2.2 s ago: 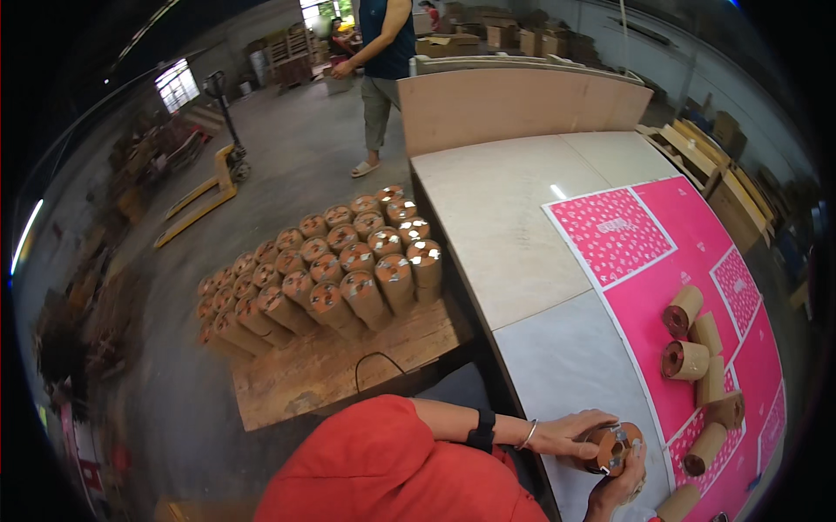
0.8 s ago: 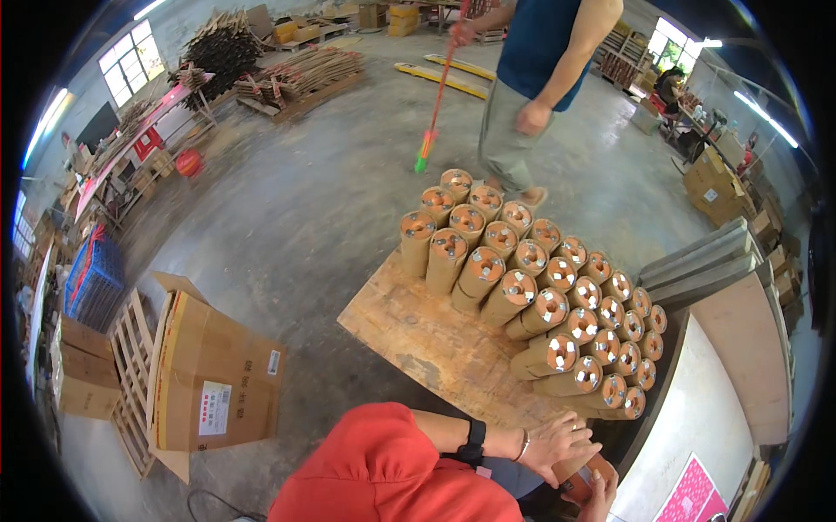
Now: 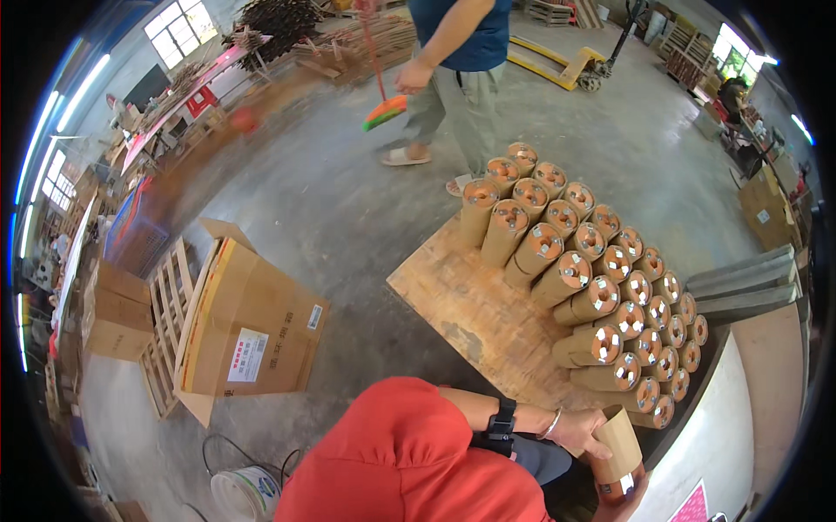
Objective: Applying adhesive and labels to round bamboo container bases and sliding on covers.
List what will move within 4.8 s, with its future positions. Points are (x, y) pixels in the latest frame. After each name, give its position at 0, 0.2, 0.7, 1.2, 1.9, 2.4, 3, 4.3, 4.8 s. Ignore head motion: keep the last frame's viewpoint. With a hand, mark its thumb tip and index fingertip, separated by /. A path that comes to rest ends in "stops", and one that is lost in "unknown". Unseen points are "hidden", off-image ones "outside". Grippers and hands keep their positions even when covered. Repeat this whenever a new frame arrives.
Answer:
round bamboo container with metal clips: (618, 485) (624, 483) (624, 494) (616, 487) (622, 505) (629, 500) outside outside outside
brown cardboard sleeve: (613, 444) (620, 445) (616, 457) (604, 453) (626, 464) (626, 466) (615, 510) outside outside
left hand: (608, 457)/(613, 450) (615, 463)/(618, 451) (610, 475)/(606, 462) (622, 435)/(616, 439) (633, 466)/(619, 456) (638, 465)/(628, 459) (645, 478)/(640, 484) outside outside
right hand: (644, 473)/(638, 459) (649, 472)/(640, 462) (643, 480)/(637, 469) (631, 482)/(637, 472) (640, 491)/(633, 478) (642, 490)/(642, 473) outside outside outside

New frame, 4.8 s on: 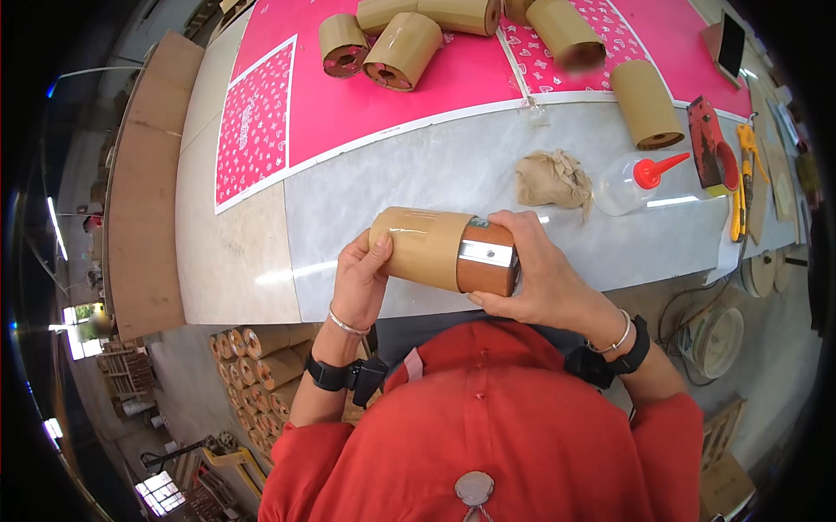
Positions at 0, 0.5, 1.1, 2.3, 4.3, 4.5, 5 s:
round bamboo container with metal clips: (485, 260) (466, 235) (449, 215) (462, 233) (465, 242) (464, 251) (463, 244)
brown cardboard sleeve: (422, 247) (440, 252) (401, 208) hidden (423, 249) (427, 263) (425, 254)
left hand: (385, 232)/(405, 226) (407, 236)/(415, 219) (427, 211)/(429, 187) (446, 236)/(439, 183) (457, 259)/(445, 209) (457, 272)/(439, 226) (437, 278)/(430, 237)
right hand: (482, 299)/(495, 218) (455, 271)/(461, 182) (459, 183)/(453, 174) (468, 210)/(461, 188) (479, 261)/(490, 216) (483, 255)/(481, 211) (475, 224)/(475, 181)

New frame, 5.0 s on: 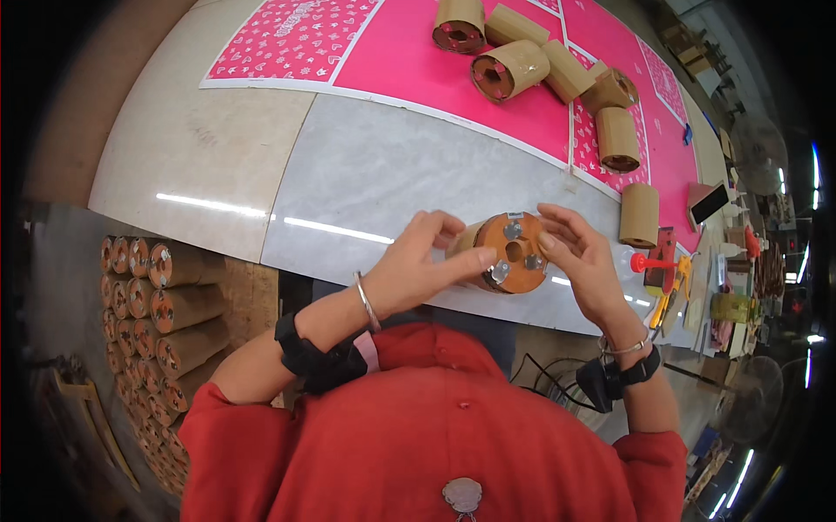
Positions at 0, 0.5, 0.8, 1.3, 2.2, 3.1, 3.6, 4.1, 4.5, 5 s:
round bamboo container with metal clips: (511, 252) (511, 260) (510, 267) (520, 251) (258, 401) hidden hidden hidden hidden hidden
brown cardboard sleeve: (466, 245) (467, 244) (477, 250) (490, 263) (267, 406) hidden hidden hidden hidden hidden
round bamboo container with metal clips: (639, 221) (639, 221) (639, 221) (639, 221) (639, 221) (639, 221) (639, 221) (674, 230) (525, 235) (471, 232)
brown cardboard sleeve: (639, 214) (639, 214) (639, 214) (639, 214) (639, 214) (639, 214) (639, 214) (677, 224) (549, 267) (464, 266)
left hand: (493, 273)/(460, 231) (498, 265)/(485, 217) (496, 273)/(494, 224) (496, 303)/(486, 217) (229, 406)/(247, 390) (253, 342)/(268, 340) (382, 264)/(382, 258) (405, 260)/(402, 250) (530, 314)/(509, 205) (451, 241)/(433, 197)
right hand: (541, 242)/(537, 208) (524, 273)/(520, 249) (515, 282)/(524, 256) (541, 269)/(539, 237) (432, 282)/(428, 269) (482, 285)/(476, 276) (663, 257)/(675, 250) (673, 236)/(670, 228) (526, 317)/(576, 231) (506, 235)/(511, 251)

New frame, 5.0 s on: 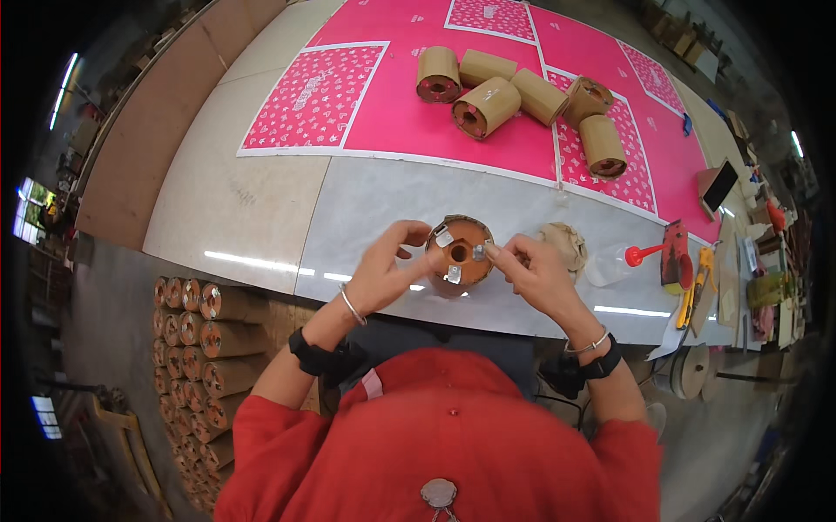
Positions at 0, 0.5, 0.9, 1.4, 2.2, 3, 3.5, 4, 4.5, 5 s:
round bamboo container with metal clips: (460, 253) (466, 250) (470, 257) (466, 278) (468, 257) (476, 259) (472, 263) (479, 265) (475, 251) (482, 263)
brown cardboard sleeve: (455, 282) (467, 216) (472, 222) (481, 246) (475, 223) (480, 234) (469, 235) (489, 254) (474, 237) (478, 247)
left hand: (441, 262)/(428, 229) (430, 230)/(417, 235) (435, 240)/(417, 246) (435, 234)/(413, 242) (442, 235)/(423, 236) (474, 304)/(458, 241) (469, 303)/(458, 243) (471, 302)/(460, 244) (473, 299)/(453, 239) (467, 298)/(455, 239)
right hand: (490, 251)/(502, 267) (504, 244)/(516, 256) (500, 247)/(514, 257) (503, 259)/(521, 269) (513, 248)/(526, 258) (491, 291)/(491, 288) (485, 227)/(492, 221) (502, 226)/(506, 222) (451, 283)/(467, 276) (504, 230)/(533, 234)

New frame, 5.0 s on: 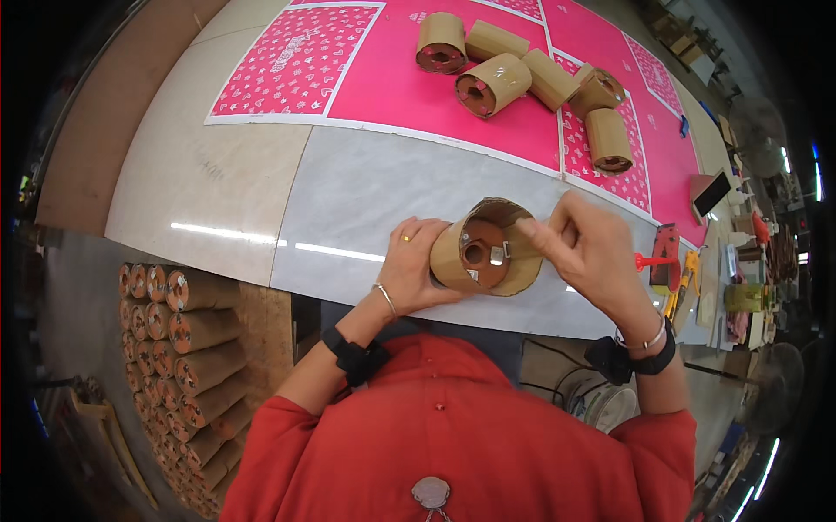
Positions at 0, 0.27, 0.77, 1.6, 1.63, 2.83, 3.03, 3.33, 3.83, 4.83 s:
brown cardboard sleeve: (489, 245) (487, 238) (474, 252) (497, 249) (496, 249) (552, 126) stops
crumpled beige rag: (569, 234) (569, 234) (569, 234) (569, 234) (569, 234) (550, 241) (550, 246) (464, 215) (491, 243) (542, 255)
right hand: (524, 234)/(552, 239) (525, 245)/(542, 266) (474, 216)/(483, 209) (523, 259)/(553, 285) (524, 256)/(551, 280) (551, 248)/(560, 228) (545, 257)/(546, 233) (476, 237)/(465, 218) (488, 255)/(498, 251) (546, 246)/(549, 241)

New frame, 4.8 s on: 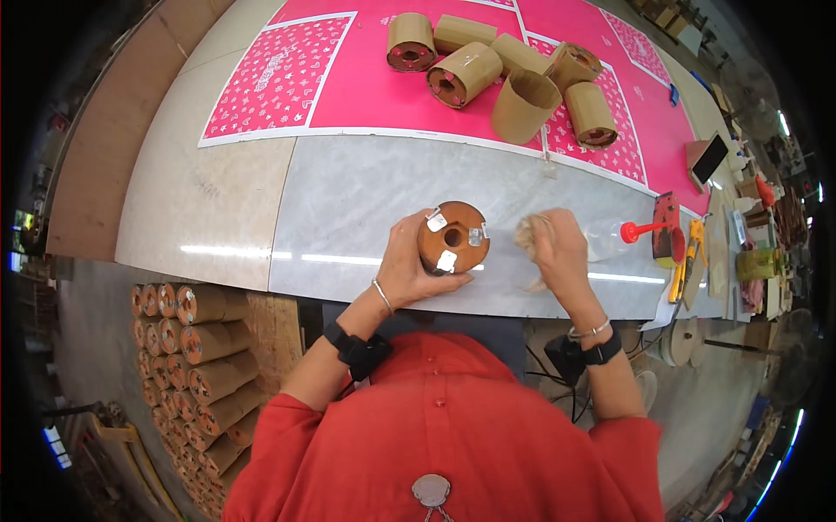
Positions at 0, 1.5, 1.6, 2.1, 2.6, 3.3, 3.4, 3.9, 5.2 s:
round bamboo container with metal clips: (453, 238) (461, 192) stops
crumpled beige rag: (529, 236) (589, 270) (586, 275) (581, 279) (606, 262) (612, 292) (609, 288) (601, 290) (624, 290)
clear squeeze bottle with red nozzle: hidden (641, 247) (643, 248) (649, 247) (613, 235) (624, 239) (627, 240) (633, 243) (581, 219)
left hand: (464, 280)/(436, 212) (582, 266)/(580, 217) (581, 266)/(580, 217) (582, 263)/(580, 214) (548, 252)/(550, 205) (532, 243)/(576, 208) (531, 239)/(581, 208) (533, 236)/(588, 213) (547, 248)/(536, 193)
right hand: (531, 226)/(534, 221) (608, 259)/(602, 248) (605, 261)/(604, 251) (600, 259)/(587, 248) (601, 266)/(612, 250) (631, 274)/(614, 267) (628, 273)/(611, 266) (621, 272)/(604, 267) (639, 273)/(623, 262)

